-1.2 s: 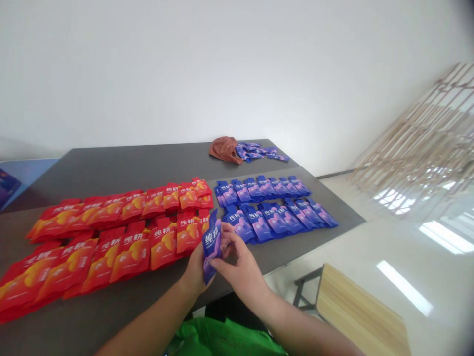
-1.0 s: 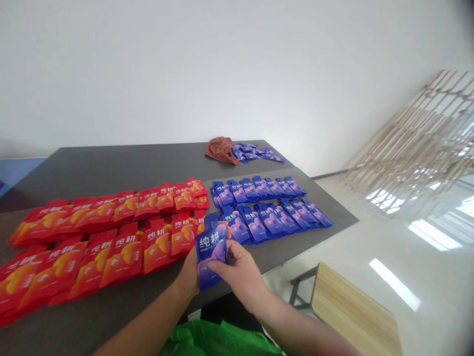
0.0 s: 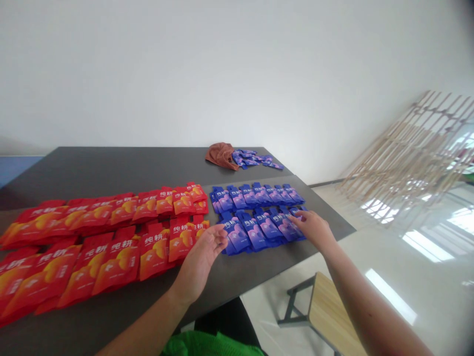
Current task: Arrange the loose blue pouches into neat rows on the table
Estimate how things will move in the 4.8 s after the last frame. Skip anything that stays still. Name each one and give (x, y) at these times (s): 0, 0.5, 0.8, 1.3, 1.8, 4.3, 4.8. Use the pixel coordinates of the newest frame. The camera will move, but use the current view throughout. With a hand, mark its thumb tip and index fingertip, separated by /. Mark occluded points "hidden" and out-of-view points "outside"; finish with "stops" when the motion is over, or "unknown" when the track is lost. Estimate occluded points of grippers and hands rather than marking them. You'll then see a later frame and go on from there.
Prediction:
brown cloth: (221, 155) (221, 155) (221, 155) (215, 152) (206, 153) (196, 156) (196, 156)
blue pouch: hidden hidden hidden hidden hidden (227, 176) (225, 165)
left hand: (213, 235)/(222, 228) (225, 224)/(227, 212) (224, 170)/(225, 156) (218, 169)/(217, 164) (210, 157)/(210, 149) unknown
right hand: (290, 216)/(295, 216) (281, 224)/(282, 221) (272, 250)/(276, 241) unknown

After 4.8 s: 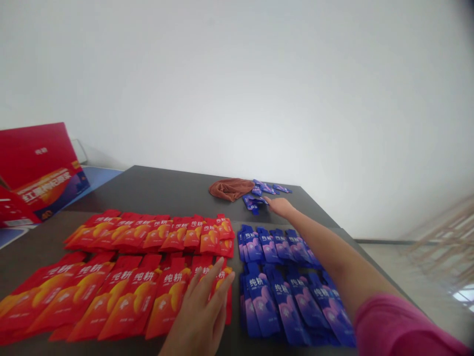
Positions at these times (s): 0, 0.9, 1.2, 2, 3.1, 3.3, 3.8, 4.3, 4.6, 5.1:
blue pouch: (259, 201) (332, 340) outside outside (392, 320) (419, 345) (419, 345) hidden hidden hidden
blue pouch: (256, 199) (270, 347) outside (276, 329) (272, 316) (274, 319) (367, 320) (387, 316) (380, 313) (390, 321)
left hand: (215, 301)/(232, 277) (273, 344)/(286, 341) outside/(316, 352) (281, 337)/(285, 322) (275, 321)/(278, 301) (276, 325)/(280, 305) (282, 350)/(294, 335) (283, 346)/(297, 341) stops
right hand: (267, 208)/(265, 199) (325, 346)/(310, 316) outside/(309, 338) outside (380, 328)/(385, 328) outside/(350, 355) (393, 353)/outside (401, 327)/(390, 322) (398, 325)/(395, 327) (422, 331)/(412, 324)

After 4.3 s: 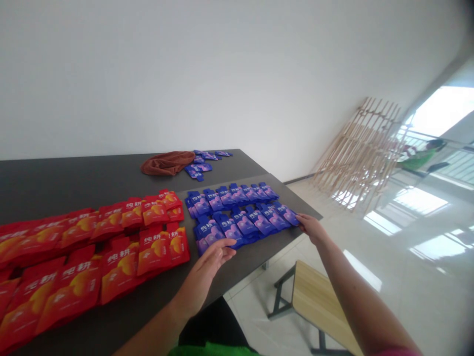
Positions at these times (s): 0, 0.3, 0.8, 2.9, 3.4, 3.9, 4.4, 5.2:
blue pouch: hidden hidden hidden hidden (230, 202) (240, 270) (239, 279) (253, 266)
blue pouch: hidden hidden hidden hidden (221, 189) (234, 245) (206, 212) (204, 202)

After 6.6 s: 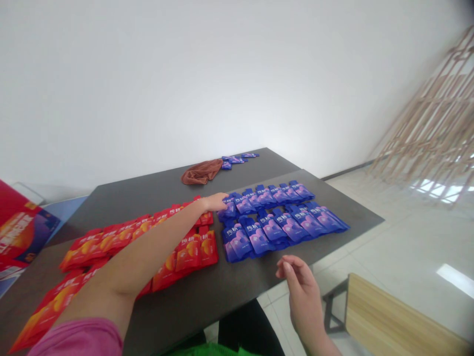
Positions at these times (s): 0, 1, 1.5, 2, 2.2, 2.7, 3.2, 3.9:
left hand: (232, 205)/(232, 199) (124, 231)/(134, 214) unknown
right hand: (285, 265)/(281, 261) (238, 238)/(232, 222) (211, 225)/(207, 216) unknown

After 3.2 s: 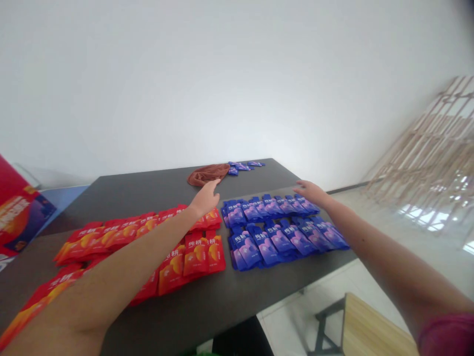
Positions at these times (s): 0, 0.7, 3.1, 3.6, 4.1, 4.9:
brown cloth: (207, 174) (208, 173) (197, 175) stops
blue pouch: hidden hidden (247, 185) (246, 192) (242, 191) (270, 182)
left hand: (216, 194)/(219, 180) (223, 183)/(222, 170) (202, 184)/(200, 180) (234, 182)/(230, 182) (228, 179)/(225, 180) unknown
right hand: (292, 189)/(294, 183) (283, 181)/(288, 170) (236, 184)/(237, 178) (234, 193)/(234, 186) (242, 200)/(240, 194) (285, 174)/(278, 172)

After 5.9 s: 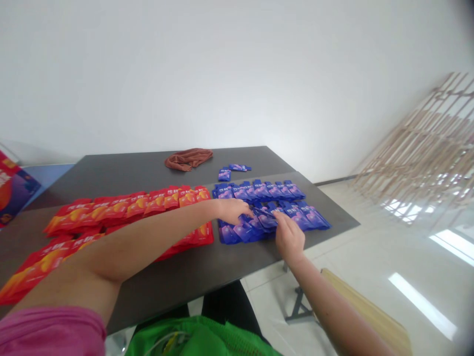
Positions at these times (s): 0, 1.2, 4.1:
blue pouch: (248, 213) (227, 195) (228, 191)
left hand: (239, 225)/(252, 223) (221, 196)/(227, 189) unknown
right hand: (282, 225)/(272, 213) (268, 254)/(265, 244) (266, 241)/(265, 234)

